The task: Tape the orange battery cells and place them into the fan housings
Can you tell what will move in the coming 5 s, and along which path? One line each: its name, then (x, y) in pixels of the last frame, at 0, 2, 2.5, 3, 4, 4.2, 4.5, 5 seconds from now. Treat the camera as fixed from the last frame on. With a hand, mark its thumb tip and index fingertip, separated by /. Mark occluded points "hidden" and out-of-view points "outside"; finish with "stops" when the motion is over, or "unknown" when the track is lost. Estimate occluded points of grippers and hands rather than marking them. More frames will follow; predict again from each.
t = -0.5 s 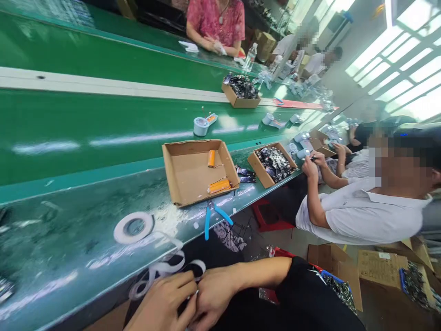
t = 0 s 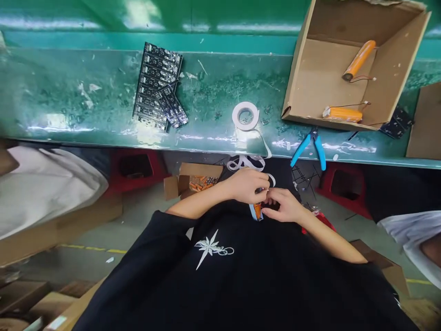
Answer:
white tape roll: (245, 116) (248, 116) (245, 105) (242, 112) (229, 134) (255, 145) (262, 159) (267, 156)
light blue fan housing: (257, 210) (368, 35) outside outside stops
orange battery cell: (360, 60) (360, 60) (360, 60) (360, 60) (350, 49) (319, 95) (286, 134) (285, 143)
left hand: (265, 189)/(258, 193) (236, 133)/(246, 118) (241, 121)/(242, 119) (241, 139)/(249, 128) (225, 144)/(236, 142) (244, 152)/(252, 151) (252, 162)/(253, 160) (256, 163)/(255, 164)
right hand: (260, 209)/(265, 206) (361, 59)/(369, 34) unknown

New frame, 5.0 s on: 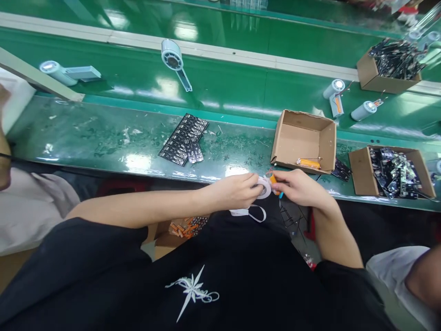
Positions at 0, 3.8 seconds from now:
white tape roll: (262, 188) (242, 156)
orange battery cell: (273, 179) (269, 165)
left hand: (253, 194)/(251, 195) (286, 160)/(281, 169)
right hand: (270, 185)/(273, 188) (300, 214)/(279, 192)

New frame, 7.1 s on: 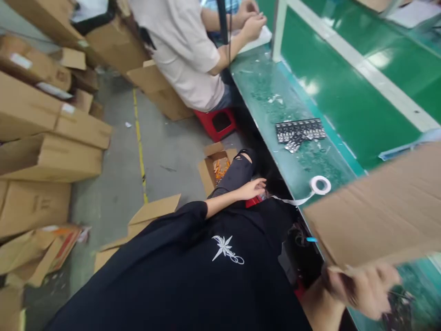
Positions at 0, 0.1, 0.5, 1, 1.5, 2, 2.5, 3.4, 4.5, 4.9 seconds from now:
shallow cardboard tray: (379, 211) (273, 148) (226, 128) (242, 148) (230, 149) stops
left hand: (268, 187)/(267, 182) (236, 168)/(237, 166) (149, 152)/(151, 156) (216, 174)/(217, 174) (222, 171)/(224, 170) (220, 164)/(221, 164) (224, 171)/(224, 166) (223, 173)/(223, 166) (219, 171)/(222, 169) (219, 171)/(222, 167)
right hand: (314, 235)/(314, 225) (276, 205)/(268, 204) (234, 153)/(230, 154) (242, 155)/(244, 157) (223, 166)/(224, 164) (227, 168)/(228, 167) (224, 174)/(224, 170) (224, 173)/(223, 173) stops

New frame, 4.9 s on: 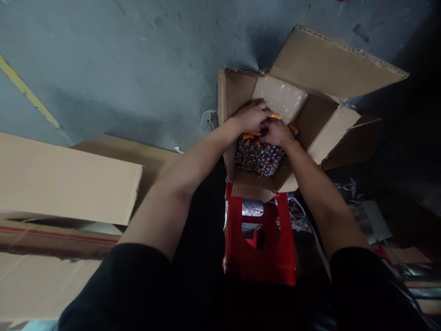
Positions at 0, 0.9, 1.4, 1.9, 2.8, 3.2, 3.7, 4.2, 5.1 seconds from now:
handful of orange battery cells: (266, 127) (258, 133) (330, 177) (346, 144) stops
handful of orange battery cells: hidden hidden hidden hidden hidden hidden hidden (272, 137) (276, 146)
left hand: (263, 126)/(273, 117) (261, 133)/(266, 127) (350, 173)/(335, 169) (300, 155)/(303, 153) (258, 137)/(262, 135) (260, 140)/(263, 131) (258, 133)/(258, 132) (260, 126)/(262, 126) (263, 132)/(268, 127)
right hand: (261, 139)/(259, 128) (259, 141)/(258, 133) (327, 186)/(320, 177) (359, 139)/(355, 123) (263, 139)/(263, 130) (258, 144)/(263, 132) (266, 155)/(264, 150) (263, 150)/(262, 148) (274, 152)/(272, 147)

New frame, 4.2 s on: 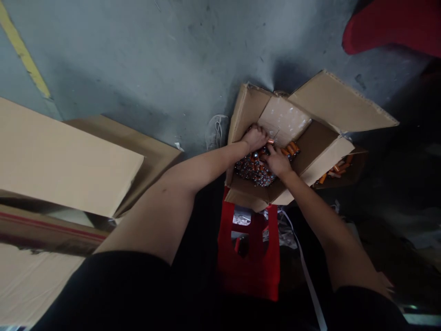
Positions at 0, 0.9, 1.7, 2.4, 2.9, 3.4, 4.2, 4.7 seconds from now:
handful of orange battery cells: (271, 151) (277, 161) (336, 169) hidden hidden hidden hidden hidden
left hand: (263, 139)/(264, 139) (265, 144)/(269, 141) (265, 144)/(272, 143) (262, 150)/(270, 146) (263, 160)/(271, 143) (268, 154)/(270, 147) (266, 152)/(270, 149) (271, 148)/(274, 146)
right hand: (262, 162)/(260, 160) (275, 166)/(273, 160) (275, 159)/(273, 155) (283, 162)/(273, 152) (288, 159)/(276, 145) unknown

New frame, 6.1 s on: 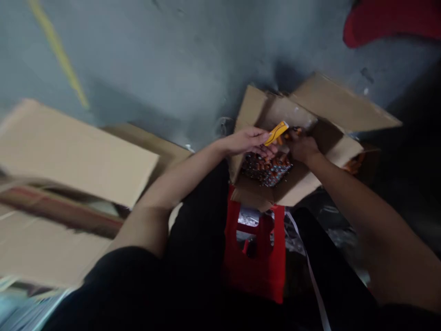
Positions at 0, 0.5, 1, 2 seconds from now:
orange battery cell: (276, 133) (72, 235) hidden hidden
handful of orange battery cells: (295, 135) (287, 139) (277, 143) (353, 182)
left hand: (275, 136)/(277, 148) (67, 247)/(80, 230) (77, 221)/(70, 185) (281, 153)/(280, 150)

